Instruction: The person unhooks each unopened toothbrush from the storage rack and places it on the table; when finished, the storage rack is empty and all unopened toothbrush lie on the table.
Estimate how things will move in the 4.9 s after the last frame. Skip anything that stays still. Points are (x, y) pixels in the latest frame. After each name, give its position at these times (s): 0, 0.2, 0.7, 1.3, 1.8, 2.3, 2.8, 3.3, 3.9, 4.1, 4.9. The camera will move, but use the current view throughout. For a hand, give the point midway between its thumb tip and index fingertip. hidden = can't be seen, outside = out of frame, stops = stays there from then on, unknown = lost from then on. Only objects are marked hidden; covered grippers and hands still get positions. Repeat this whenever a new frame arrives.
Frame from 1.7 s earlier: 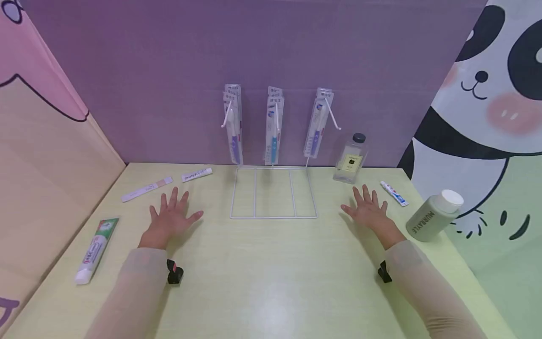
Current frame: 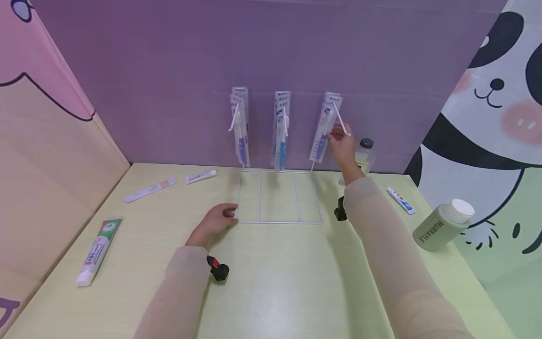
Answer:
packaged purple toothbrush: hidden (325, 131) (343, 149) (337, 216) (335, 219) stops
packaged purple toothbrush: (332, 96) (332, 96) (332, 96) (332, 96) (332, 96) (332, 96) (324, 125) (324, 126) (353, 166) (354, 200) (351, 220)

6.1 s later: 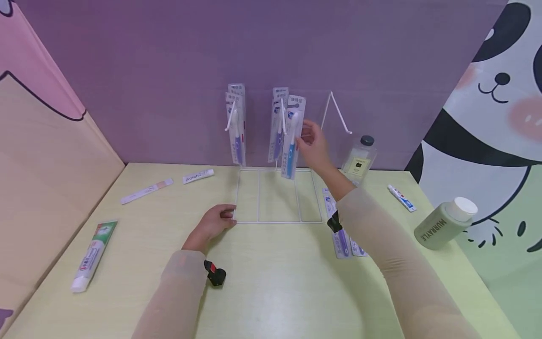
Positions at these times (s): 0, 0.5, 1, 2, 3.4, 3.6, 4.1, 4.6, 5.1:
packaged blue toothbrush: (293, 137) (313, 215) (316, 272) stops
packaged purple toothbrush: (277, 128) (277, 128) (277, 128) (277, 128) (293, 175) (292, 216) (293, 272) stops
right hand: (289, 132) (308, 194) (309, 244) (285, 152) (292, 163) (290, 195) (287, 244) (293, 232) (278, 147)

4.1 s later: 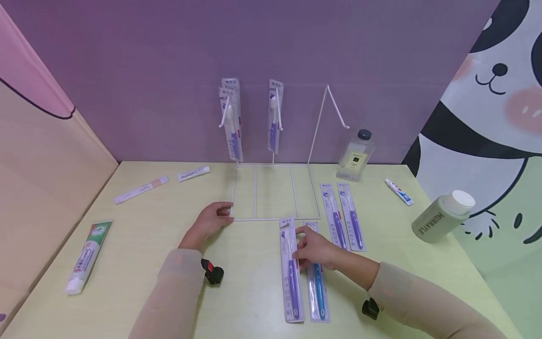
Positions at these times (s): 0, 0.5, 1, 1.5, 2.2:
right hand: (285, 241) (291, 229) (275, 143) (272, 120) (270, 117)

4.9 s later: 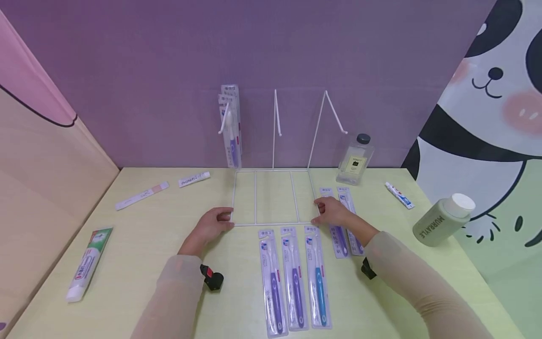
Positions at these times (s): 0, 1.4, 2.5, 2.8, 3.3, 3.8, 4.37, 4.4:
packaged purple toothbrush: (229, 132) (234, 137) (244, 239) (240, 271) (243, 278) stops
left hand: (226, 215) (226, 143) (236, 228) (233, 258) (231, 259) (227, 173) (217, 124) (217, 124)

